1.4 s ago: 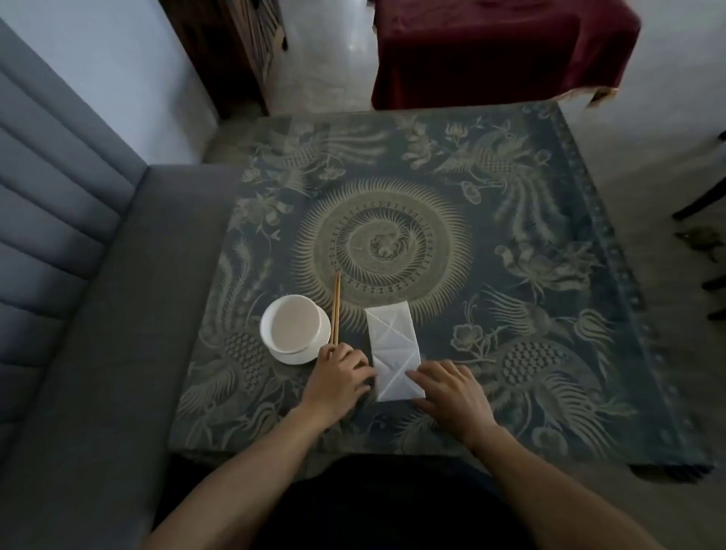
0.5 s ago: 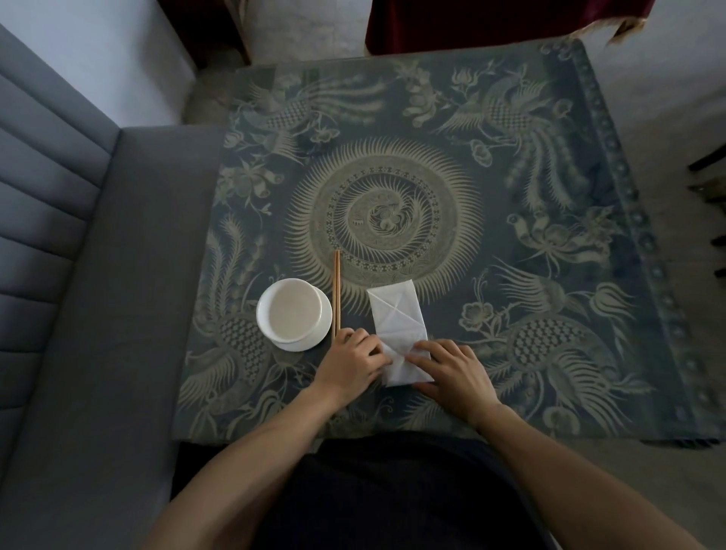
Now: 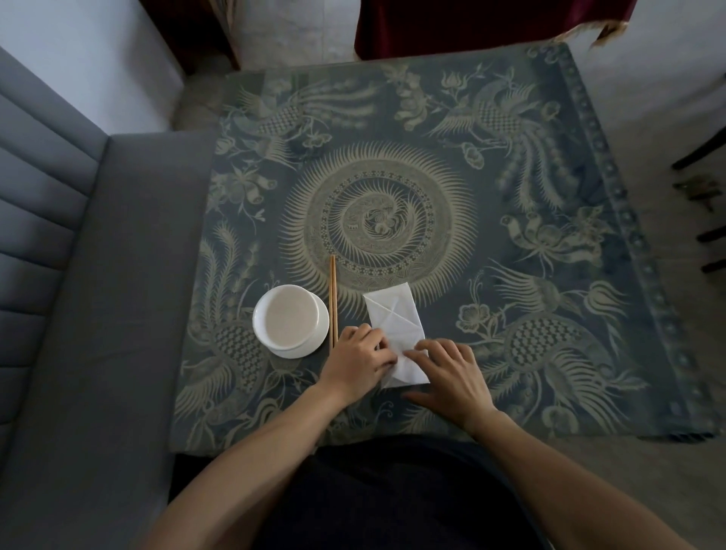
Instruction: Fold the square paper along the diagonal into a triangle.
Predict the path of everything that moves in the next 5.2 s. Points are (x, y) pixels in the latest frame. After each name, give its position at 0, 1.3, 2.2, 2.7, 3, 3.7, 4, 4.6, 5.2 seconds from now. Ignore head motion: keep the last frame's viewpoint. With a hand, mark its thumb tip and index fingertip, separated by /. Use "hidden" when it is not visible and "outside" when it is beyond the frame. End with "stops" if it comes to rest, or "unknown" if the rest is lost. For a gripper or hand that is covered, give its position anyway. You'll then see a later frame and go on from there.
white square paper napkin: (398, 332) (415, 324) (422, 330) (419, 330) (420, 329) (419, 328) (420, 328) (421, 329) (415, 321)
left hand: (390, 361)/(390, 361) (402, 351)/(401, 327) (401, 339)/(388, 325) (407, 354)/(399, 299) (399, 371)/(389, 293) (400, 372)/(385, 295) (402, 356)/(387, 292) (378, 285)/(374, 283) (386, 275)/(381, 277)
right hand: (407, 397)/(411, 355) (455, 338)/(455, 349) (458, 336)/(471, 339) (422, 361)/(432, 292) (431, 365)/(447, 299) (431, 365)/(446, 304) (433, 359)/(452, 301) (443, 375)/(438, 328) (433, 369)/(431, 324)

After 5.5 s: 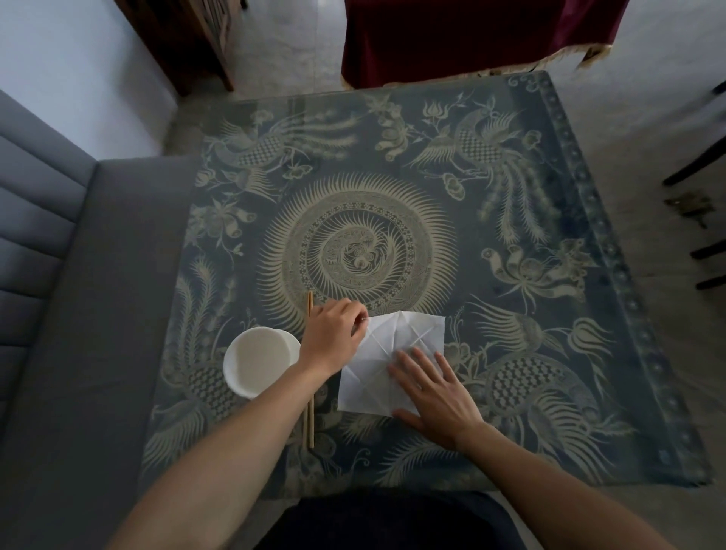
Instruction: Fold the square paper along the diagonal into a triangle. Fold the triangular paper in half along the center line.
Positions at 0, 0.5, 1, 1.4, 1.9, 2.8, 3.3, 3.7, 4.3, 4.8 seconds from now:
white square paper napkin: (387, 363) (411, 363) (420, 363) (415, 371) (412, 374) (399, 379) (432, 364) (429, 351) (427, 359) (430, 358)
left hand: (364, 321)/(361, 320) (395, 353)/(393, 353) (420, 393)/(418, 391) (427, 405)/(427, 401) (434, 420)/(429, 406) (398, 411)/(387, 372) (410, 378)/(410, 344) (429, 370)/(421, 333) (382, 364)/(372, 328) (420, 352)/(412, 317)
right hand: (396, 408)/(395, 361) (420, 419)/(418, 383) (446, 440)/(434, 409) (453, 448)/(440, 420) (458, 452)/(442, 424) (402, 396)/(403, 345) (441, 385)/(470, 340) (425, 377)/(434, 334) (468, 369)/(486, 332) (439, 360)/(450, 326)

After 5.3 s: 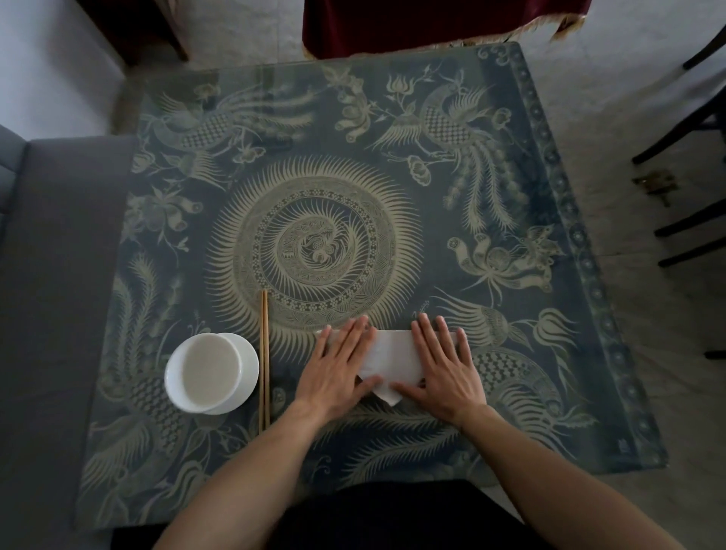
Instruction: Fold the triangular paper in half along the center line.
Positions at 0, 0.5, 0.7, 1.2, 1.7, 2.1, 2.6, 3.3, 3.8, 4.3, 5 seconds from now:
white square paper napkin: (392, 358) (390, 360) (391, 360) (391, 361) (385, 360) (386, 363) (376, 362) (397, 366) (431, 360) (427, 359) (412, 361)
left hand: (379, 371)/(364, 324) (370, 377)/(341, 319) (389, 378)/(362, 324) (382, 389)/(352, 323) (352, 345)/(339, 317) (352, 350)/(342, 339) (348, 336)/(346, 334) (393, 347)/(391, 336) (425, 350)/(418, 335) (419, 355)/(418, 344) (390, 416)/(403, 374)
right hand: (392, 379)/(420, 323) (404, 385)/(444, 325) (385, 386)/(424, 329) (385, 409)/(427, 331) (400, 410)/(400, 363) (403, 412)/(396, 368) (391, 411)/(382, 372) (412, 404)/(408, 374) (433, 408)/(431, 374) (435, 407)/(432, 371) (449, 401)/(440, 371)

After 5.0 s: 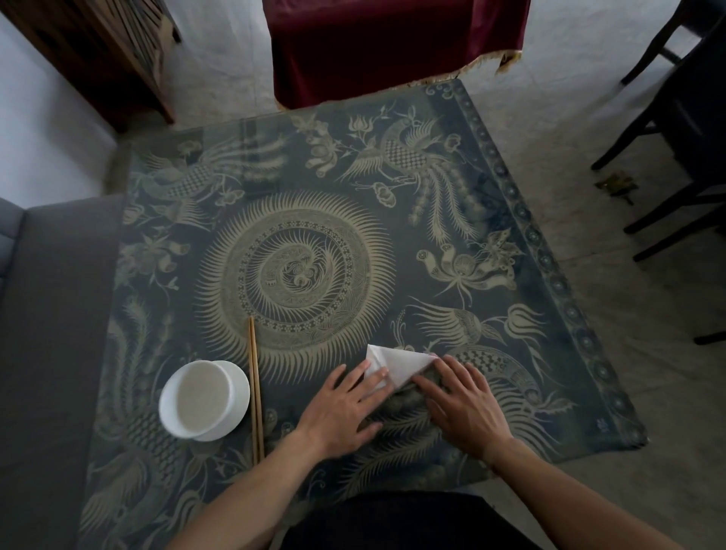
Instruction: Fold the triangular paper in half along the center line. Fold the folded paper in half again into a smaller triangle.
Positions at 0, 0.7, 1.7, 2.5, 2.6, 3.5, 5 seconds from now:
white square paper napkin: (395, 367) (382, 375) (380, 374) (382, 374) (381, 373) (392, 371) (389, 376)
left hand: (379, 422)/(387, 381) (371, 384)/(368, 349) (371, 413)/(366, 359) (354, 466)/(362, 417) (358, 448)/(364, 402) (385, 402)/(372, 353) (373, 370)/(386, 345)
right hand: (433, 401)/(422, 374) (397, 394)/(396, 355) (390, 407)/(390, 362) (391, 406)/(396, 359) (393, 407)/(397, 361) (424, 392)/(442, 352) (395, 394)/(413, 366)

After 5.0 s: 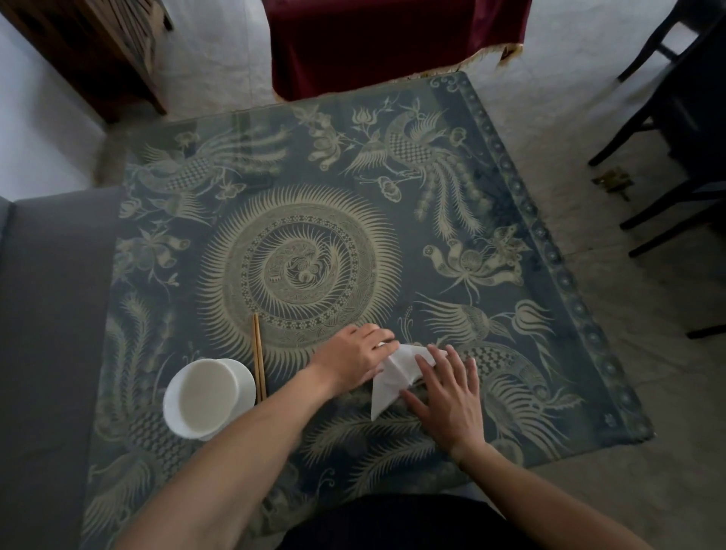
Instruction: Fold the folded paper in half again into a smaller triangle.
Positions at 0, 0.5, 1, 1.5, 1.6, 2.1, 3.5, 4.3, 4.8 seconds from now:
white square paper napkin: (397, 373) (390, 370) (376, 375) (376, 377) (376, 378) (377, 381) (361, 375) (369, 378) (371, 379)
left hand: (380, 367)/(393, 342) (378, 375)/(378, 345) (357, 391)/(353, 373) (352, 388)/(350, 377) (352, 387)/(350, 377) (354, 381)/(349, 383) (347, 370)/(343, 368) (368, 390)/(360, 359) (369, 411)/(363, 364)
right hand: (404, 391)/(420, 363) (394, 388)/(405, 354) (389, 390)/(388, 366) (392, 393)/(392, 370) (393, 392)/(392, 370) (394, 384)/(394, 378) (372, 388)/(378, 367) (381, 403)/(378, 366) (385, 418)/(386, 373)

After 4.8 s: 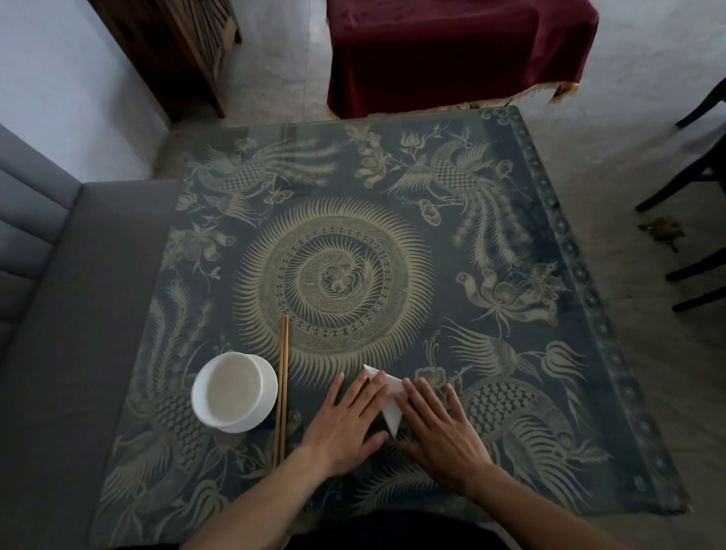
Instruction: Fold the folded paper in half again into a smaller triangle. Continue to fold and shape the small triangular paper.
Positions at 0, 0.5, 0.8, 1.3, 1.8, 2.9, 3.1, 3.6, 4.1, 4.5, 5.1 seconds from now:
left hand: (385, 429)/(385, 381) (399, 423)/(398, 377) (367, 400)/(368, 362) (385, 445)/(389, 397) (376, 458)/(387, 416) (378, 411)/(373, 367) (375, 414)/(371, 369) (388, 427)/(391, 379) (376, 475)/(389, 424) (379, 441)/(384, 398) (376, 412)/(370, 387)
right hand: (400, 439)/(406, 393) (403, 440)/(406, 392) (406, 440)/(408, 396) (406, 438)/(407, 394) (406, 439)/(408, 395) (382, 413)/(391, 370) (406, 422)/(411, 382) (410, 428)/(407, 385) (413, 429)/(408, 387) (412, 429)/(408, 386) (405, 412)/(408, 382)

